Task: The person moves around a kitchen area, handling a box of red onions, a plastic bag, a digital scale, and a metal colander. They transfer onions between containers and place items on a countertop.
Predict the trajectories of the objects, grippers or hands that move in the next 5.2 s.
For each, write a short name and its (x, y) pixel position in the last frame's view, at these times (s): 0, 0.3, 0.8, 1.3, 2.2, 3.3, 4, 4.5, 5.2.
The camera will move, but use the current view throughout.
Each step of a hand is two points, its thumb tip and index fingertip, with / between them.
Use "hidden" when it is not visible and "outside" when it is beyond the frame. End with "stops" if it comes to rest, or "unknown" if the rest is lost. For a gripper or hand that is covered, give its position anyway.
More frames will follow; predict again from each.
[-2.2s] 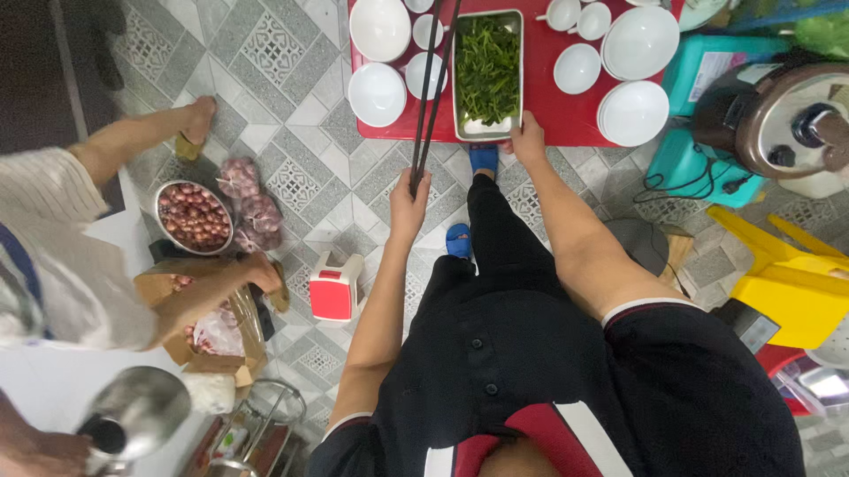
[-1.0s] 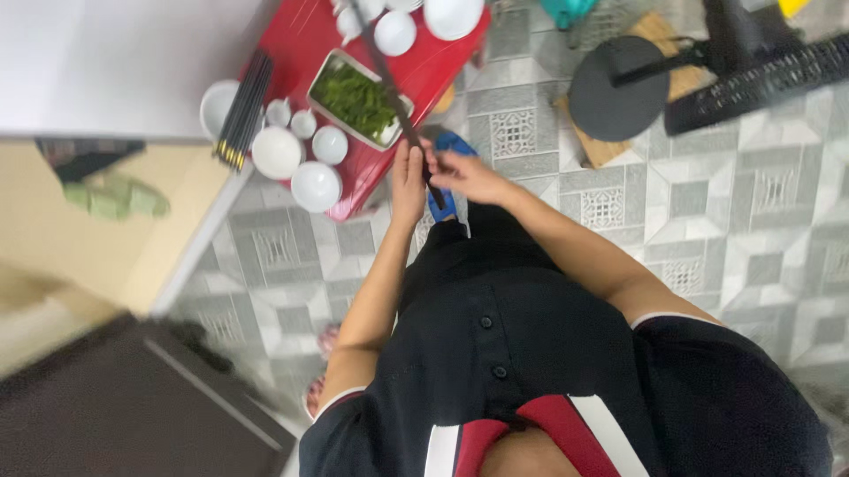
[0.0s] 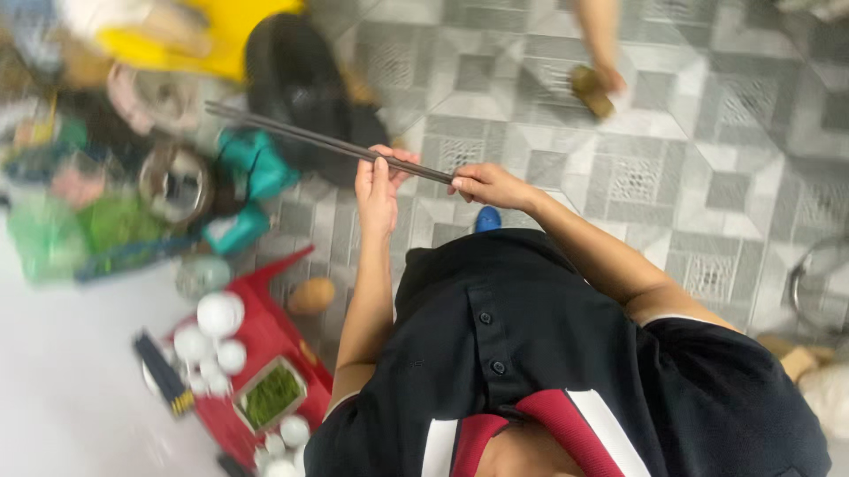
long dark chopsticks: (332, 143) (539, 13) outside outside outside outside outside outside hidden
left hand: (380, 159)/(390, 154) (529, 69)/(539, 69) outside outside outside outside outside outside outside
right hand: (455, 187)/(453, 199) (584, 121)/(568, 131) (760, 21)/(740, 15) outside outside outside outside outside (833, 205)/(831, 206)

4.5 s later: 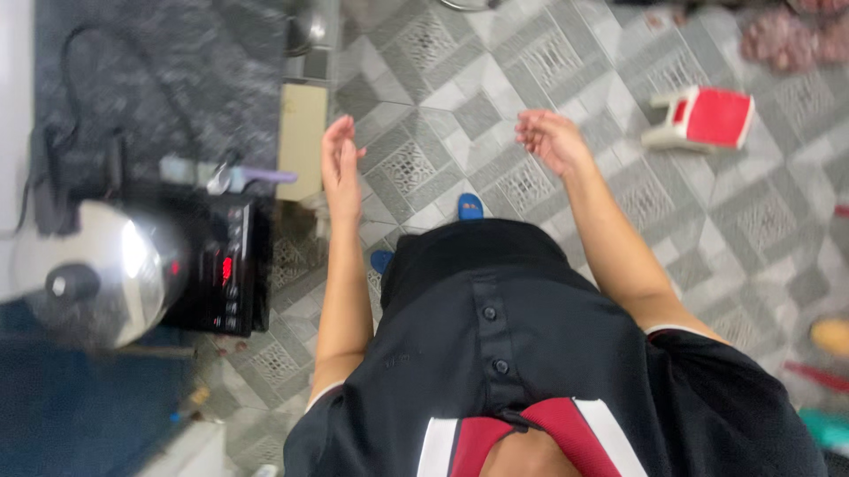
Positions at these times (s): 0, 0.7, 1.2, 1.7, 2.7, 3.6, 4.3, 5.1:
left hand: (347, 140)/(345, 118) outside outside outside outside outside outside outside
right hand: (532, 120)/(522, 116) (672, 127)/(660, 123) (749, 13)/(737, 11) outside outside outside outside outside

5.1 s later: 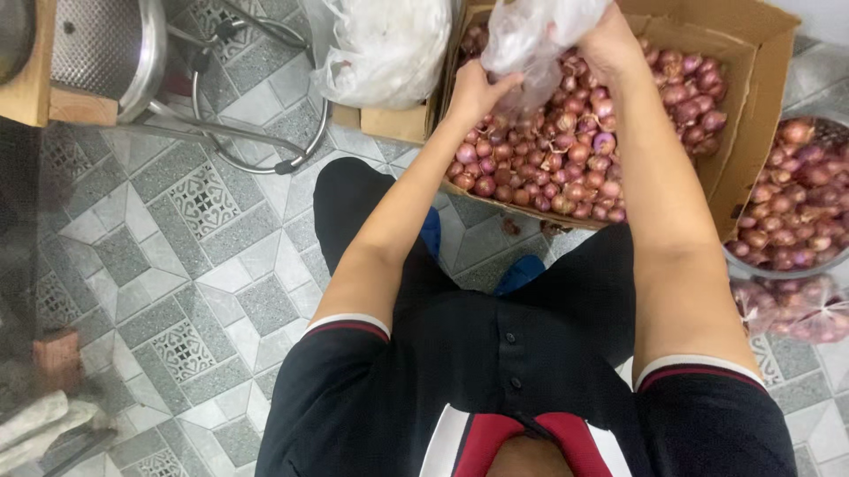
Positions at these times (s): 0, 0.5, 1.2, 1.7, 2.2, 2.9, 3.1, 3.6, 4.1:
thin translucent plastic bag: (533, 42) (500, 46) (386, 68) hidden hidden hidden hidden hidden hidden
full white plastic bag: (385, 50) (385, 50) (383, 42) (396, 41) (411, 39) (349, 29) (328, 38) (311, 85) (115, 272)
small cardboard box: (391, 117) (391, 117) (391, 117) (391, 117) (391, 117) (391, 117) (421, 79) (397, 75) (325, 192)
left hand: (520, 78)/(505, 61) (461, 46)/(454, 16) (337, 79)/(333, 70) (390, 51)/(392, 42) (397, 48)/(388, 20) (286, 29)/(274, 11) (261, 58)/(254, 41) (251, 140)/(243, 124) (32, 358)/(27, 349)
right hand: (553, 28)/(558, 4) (504, 30)/(507, 16) (393, 56)/(388, 50) (399, 90)/(386, 72) (455, 52)/outside (449, 108)/(454, 84) (420, 95)/(442, 66) (411, 125)/(413, 103) (370, 219)/(357, 197)

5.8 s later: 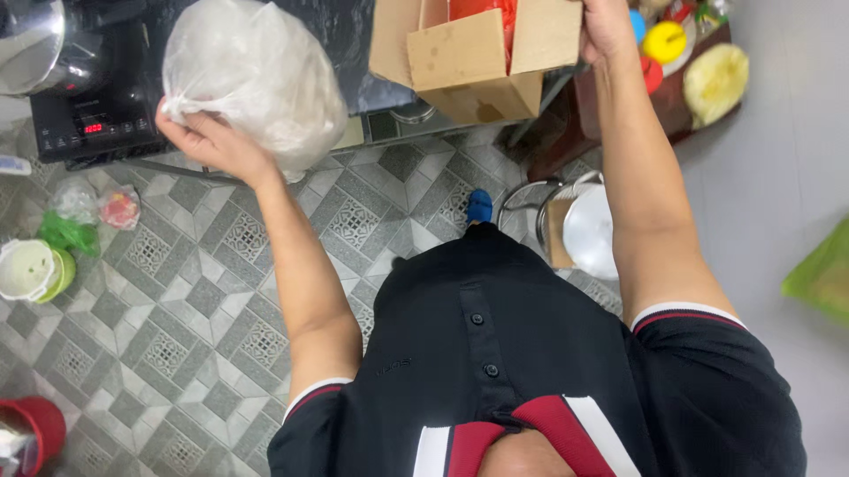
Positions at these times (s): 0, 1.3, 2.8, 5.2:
full white plastic bag: (255, 85) hidden (210, 19) (210, 19)
small cardboard box: (475, 50) outside outside outside
red plastic bag: (480, 13) (480, 13) (480, 13) outside
right hand: outside outside (358, 23)/(349, 13) unknown

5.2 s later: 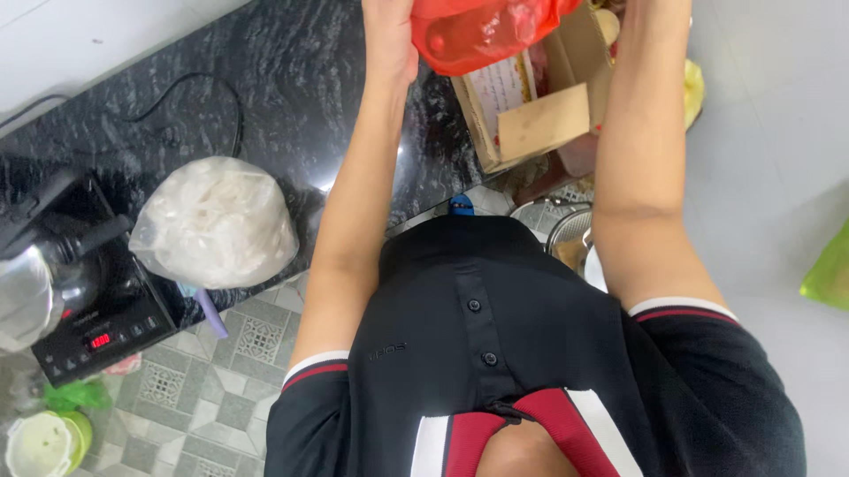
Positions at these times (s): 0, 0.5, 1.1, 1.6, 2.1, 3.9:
red plastic bag: (488, 27) (383, 61) (366, 112) (352, 136) (351, 139) (309, 66)
left hand: outside (287, 64)/(307, 37) (263, 104)/(275, 75) (267, 112)/(285, 88) (266, 107)/(278, 85) (245, 54)/(251, 38)

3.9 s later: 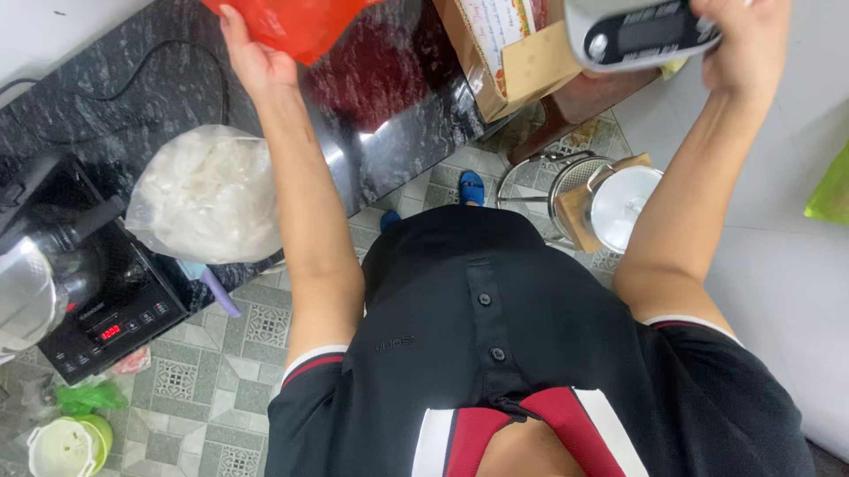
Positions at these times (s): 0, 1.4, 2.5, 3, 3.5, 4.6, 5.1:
red plastic bag: (295, 21) (421, 11) outside outside outside outside outside
silver digital kitchen scale: hidden (612, 20) outside outside outside outside outside
left hand: (225, 13)/outside (457, 16)/outside outside unknown

